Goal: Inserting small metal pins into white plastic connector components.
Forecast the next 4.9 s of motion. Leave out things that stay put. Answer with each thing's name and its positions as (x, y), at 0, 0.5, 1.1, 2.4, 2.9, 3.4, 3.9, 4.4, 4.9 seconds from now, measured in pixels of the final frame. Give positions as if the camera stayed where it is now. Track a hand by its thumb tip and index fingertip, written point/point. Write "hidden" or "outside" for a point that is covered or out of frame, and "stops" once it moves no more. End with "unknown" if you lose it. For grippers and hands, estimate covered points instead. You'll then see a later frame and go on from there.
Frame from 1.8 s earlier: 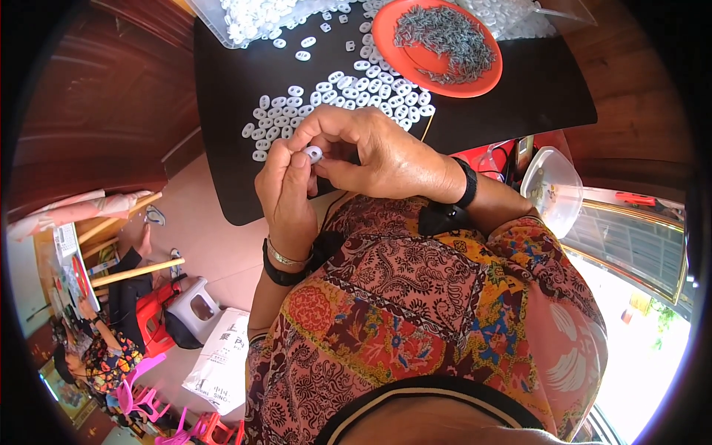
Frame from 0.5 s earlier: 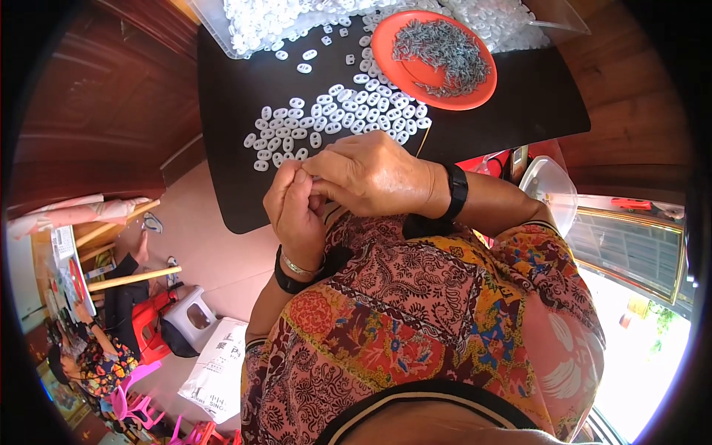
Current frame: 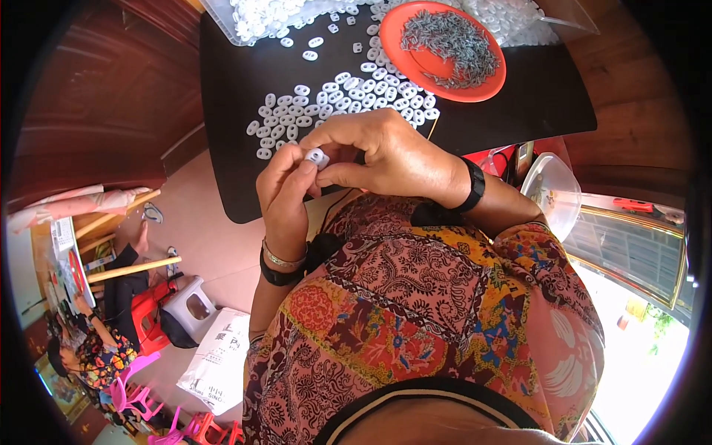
white oval plastic connector cap: (315, 156) (316, 163) (288, 154) (317, 159) (321, 164) (331, 174) (341, 194) (346, 194) (360, 216)
white plastic connector base: (323, 162) (319, 166) (315, 170) (321, 168) (323, 175) (330, 179) (339, 192) (350, 206) (361, 221)
left hand: (310, 161)/(318, 170) (315, 168)/(320, 179) (279, 153)/(297, 164) (310, 164)/(308, 177) (312, 170)/(314, 185) (318, 169)/(331, 180) (326, 190)/(334, 203) (331, 191)/(340, 203) (344, 211)/(348, 232)
right hand: (324, 174)/(313, 151) (324, 174)/(337, 179) (320, 171)/(326, 185) (327, 170)/(341, 179) (329, 181)/(330, 166) (333, 190)/(331, 168) (343, 211)/(342, 189) (345, 214)/(343, 192) (364, 239)/(356, 217)

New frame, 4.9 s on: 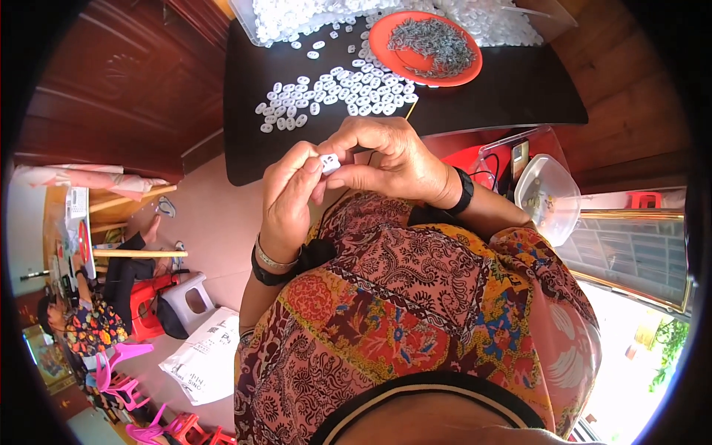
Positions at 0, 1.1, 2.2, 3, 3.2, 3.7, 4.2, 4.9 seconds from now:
white plastic connector base: hidden hidden (337, 99) (342, 130) (343, 131) (346, 132) (345, 131) (346, 119)
left hand: (314, 152)/(321, 181) (284, 151)/(298, 164) (315, 133)/(328, 138) (339, 128)/(345, 138) (341, 130)/(346, 139) (345, 131)/(348, 141) (342, 131)/(347, 140) (345, 120)/(349, 131)
right hand: (333, 186)/(325, 161) outside (344, 93)/(344, 91) (414, 46)/(413, 43) (414, 52)/(410, 52) (407, 54)/(405, 55) (412, 50)/(414, 48) (353, 97)/(354, 101)

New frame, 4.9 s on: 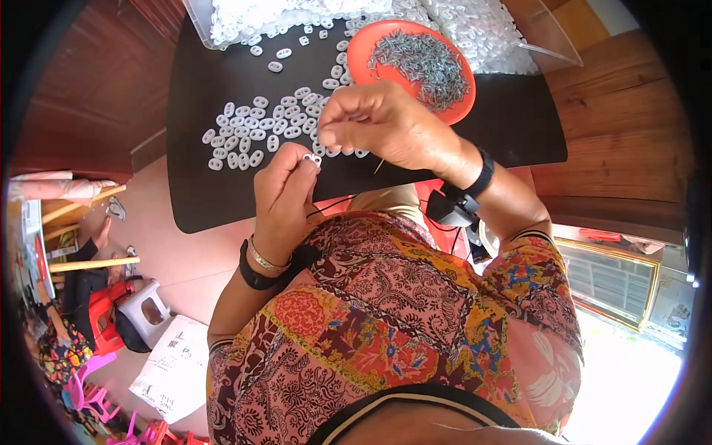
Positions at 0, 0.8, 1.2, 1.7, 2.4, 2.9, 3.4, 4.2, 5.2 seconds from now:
white plastic connector base: (313, 159) (314, 160) (313, 167) (299, 165) (261, 154) (268, 154) (225, 145) (262, 147) (327, 135)
white oval plastic connector cap: hidden hidden hidden hidden hidden hidden hidden (302, 108) (337, 117)
small metal pin: hidden (314, 155) (309, 164) (298, 160) hidden hidden hidden hidden hidden
left hand: (311, 161)/(314, 173) (311, 164)/(312, 176) (309, 165)/(314, 178) (291, 168)/(301, 178) (255, 154)/(261, 170) (260, 153)/(266, 169) (223, 145)/(232, 157) (254, 149)/(265, 159) (322, 138)/(324, 154)
right hand: (325, 138)/(325, 141) (316, 148)/(318, 152) (312, 156)/(320, 155) (303, 151)/(302, 159) (285, 129)/(272, 122) (265, 146)/(272, 136) (291, 117)/(290, 110) (308, 108)/(300, 100) (346, 117)/(336, 110)

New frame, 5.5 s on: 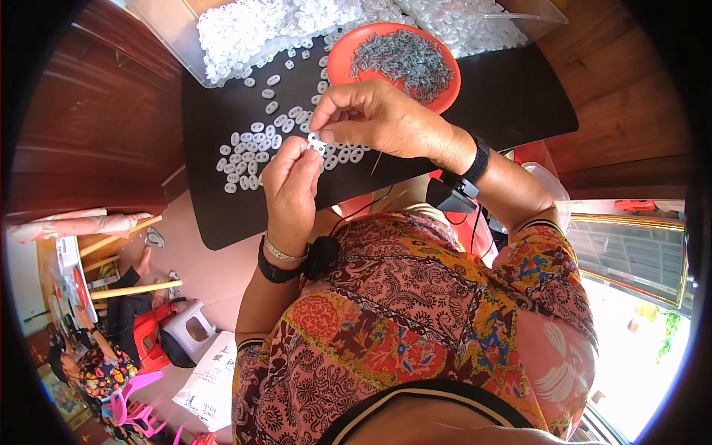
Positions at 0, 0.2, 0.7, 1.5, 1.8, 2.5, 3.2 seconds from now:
white plastic connector base: (317, 148) (316, 149) (322, 149) (329, 163) (328, 165) (328, 179) (315, 173)
white oval plastic connector cap: (316, 139) (313, 140) (321, 142) (328, 154) (327, 156) (328, 173) (315, 170)
left hand: (311, 150)/(314, 169) (310, 149)/(311, 171) (313, 151)/(325, 162) (316, 154)/(319, 174) (323, 173)/(310, 149) (325, 191)/(310, 162) (305, 178)/(306, 165)
right hand: (324, 138)/(317, 131) (323, 144)/(315, 136) (327, 163)/(317, 137) (339, 172)/(320, 150) (341, 172)/(322, 152) (338, 185)/(324, 170) (320, 178)/(309, 170)

